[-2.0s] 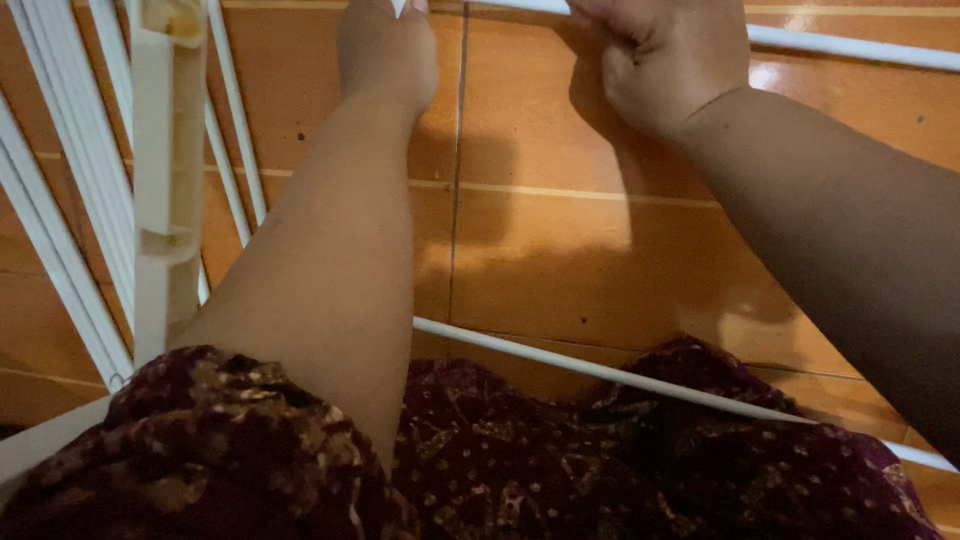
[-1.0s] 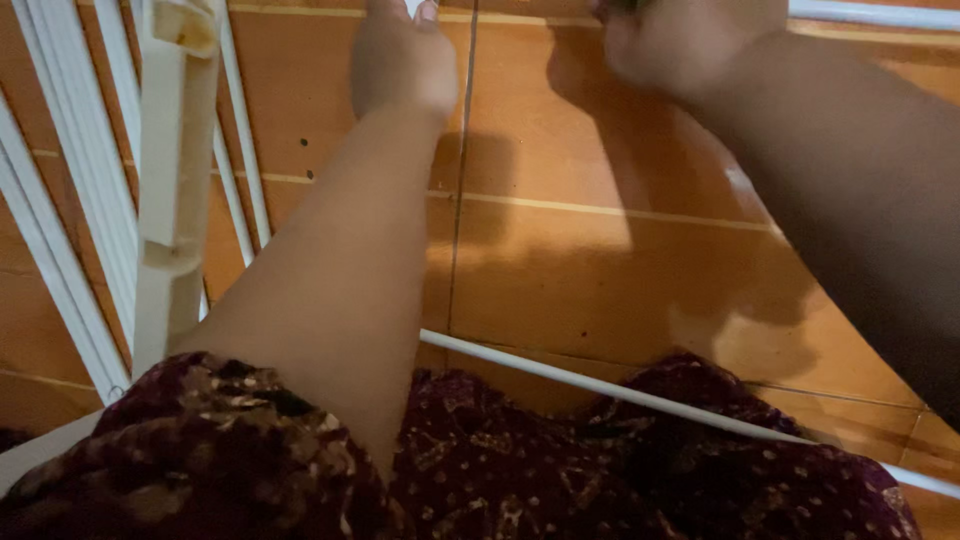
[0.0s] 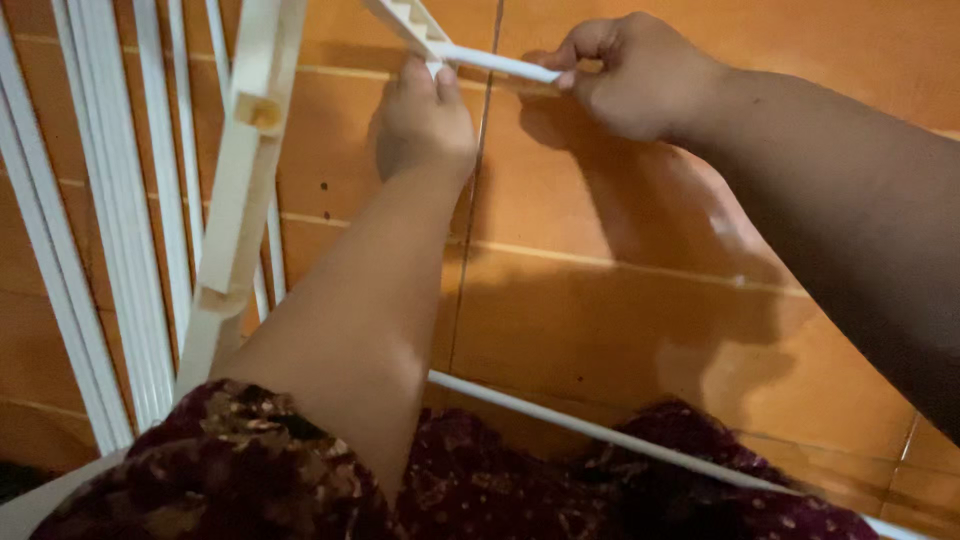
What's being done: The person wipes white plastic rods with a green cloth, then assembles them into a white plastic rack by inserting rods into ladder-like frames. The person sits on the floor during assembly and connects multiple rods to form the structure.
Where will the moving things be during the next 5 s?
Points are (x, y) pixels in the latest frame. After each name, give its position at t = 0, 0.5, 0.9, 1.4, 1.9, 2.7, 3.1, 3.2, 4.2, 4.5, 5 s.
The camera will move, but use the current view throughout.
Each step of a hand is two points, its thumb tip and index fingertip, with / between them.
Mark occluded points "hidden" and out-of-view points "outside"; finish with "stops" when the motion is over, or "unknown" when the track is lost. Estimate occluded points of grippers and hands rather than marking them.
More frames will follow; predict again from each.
white plastic rod: (735, 138) (687, 79) (675, 82) (662, 78) (650, 53) (662, 38) (712, 49) stops
white ladder-like rack frame: (240, 202) (275, 149) (271, 151) (274, 146) (276, 135) (254, 143) (254, 157) (255, 159) hidden hidden hidden
left hand: (443, 72)/(430, 66) (438, 73)/(429, 68) (434, 77)/(422, 73) (433, 73)/(428, 84) (432, 70)/(428, 80) (428, 78)/(418, 82) (425, 78)/(412, 76) (424, 78)/(410, 78) (427, 368)/(427, 345) (303, 403)/(299, 393) (365, 378)/(349, 358)
right hand: (561, 81)/(551, 79) (516, 81)/(504, 61) (512, 73)/(502, 76) (496, 83)/(477, 57) (510, 76)/(501, 54) (556, 62)/(559, 78) (574, 128)/(547, 61) (578, 199)/(544, 118) (603, 247)/(604, 216) (567, 366)/(556, 321) (464, 439)/(482, 385)

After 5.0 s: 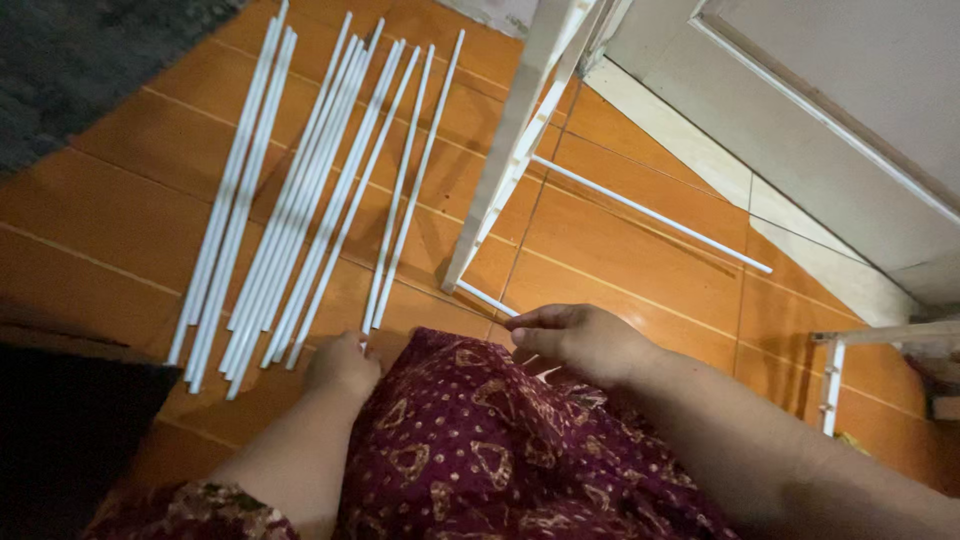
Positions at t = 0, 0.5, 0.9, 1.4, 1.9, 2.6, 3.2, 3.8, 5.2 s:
white plastic rod: (399, 187) (399, 187) (394, 181) (299, 54) (792, 68) outside (865, 103) (801, 210) (745, 349)
left hand: (375, 356)/(361, 341) (365, 353)/(362, 344) (369, 356)/(362, 344) (372, 333)/(370, 311) (464, 348)/(489, 317) (338, 265)/(340, 233) unknown
right hand: (514, 335)/(513, 331) (544, 311)/(539, 305) (561, 331)/(563, 326) (593, 340)/(586, 322) unknown

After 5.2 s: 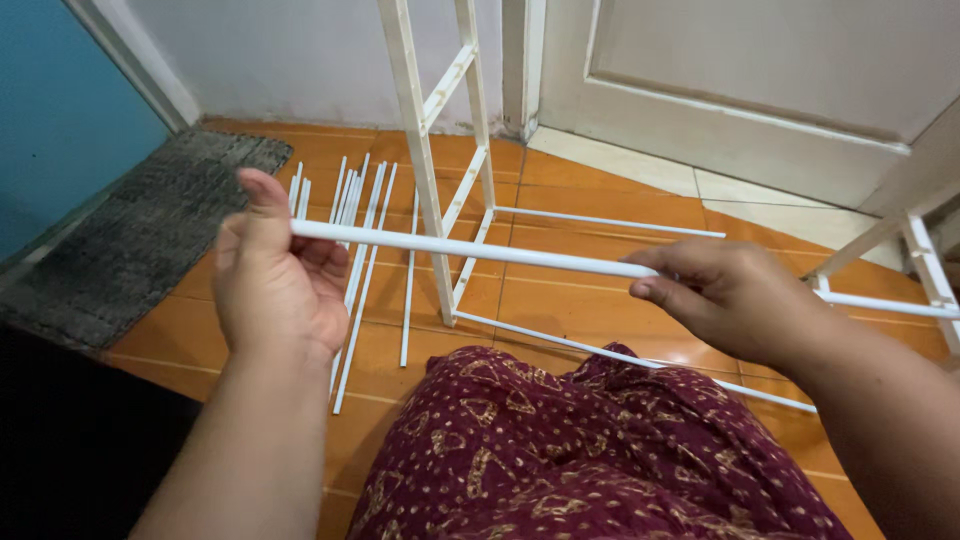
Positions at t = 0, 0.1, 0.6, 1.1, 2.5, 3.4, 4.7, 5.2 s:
white plastic rod: (615, 268) (608, 259) (615, 221) (639, 254) (622, 257) (614, 267) stops
white ladder-like rack frame: (447, 90) (447, 90) (447, 90) (340, 249) (355, 238) (374, 228) (411, 193) (418, 189)
left hand: (251, 178)/(271, 227) (238, 172)/(263, 223) (453, 201)/(460, 213) (483, 239)/(447, 230) (474, 248)/(455, 242) (471, 253)/(454, 252) stops
right hand: (637, 291)/(630, 267) (628, 283)/(614, 257) (627, 236)/(599, 218) (624, 254)/(601, 243) (593, 254)/(593, 252) (551, 263)/(550, 266) (534, 263)/(528, 268) (540, 272)/(527, 262)

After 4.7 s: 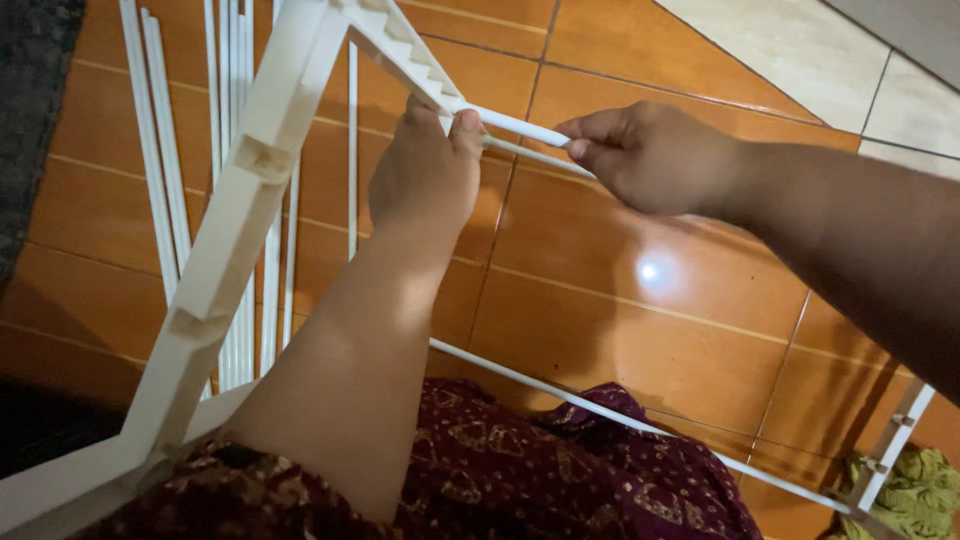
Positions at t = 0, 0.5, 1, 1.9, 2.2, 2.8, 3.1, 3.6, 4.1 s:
white plastic rod: (720, 192) (721, 201) (716, 187) (715, 167) (815, 145) outside stops
white ladder-like rack frame: (243, 202) (251, 208) (227, 219) (213, 204) (163, 221) hidden hidden hidden hidden
left hand: (468, 116)/(440, 110) (469, 116)/(436, 109) (462, 112)/(428, 101) (456, 108)/(426, 108) (448, 75)/(419, 51) (554, 293)/(550, 278) (619, 454)/(577, 428) outside/(635, 533) outside/(787, 530)
right hand: (573, 148)/(559, 140) (581, 167)/(559, 135) (573, 150)/(556, 140) (552, 133)/(546, 125) (626, 143)/(620, 69) (757, 395)/(771, 313) (818, 527)/(825, 427) outside unknown

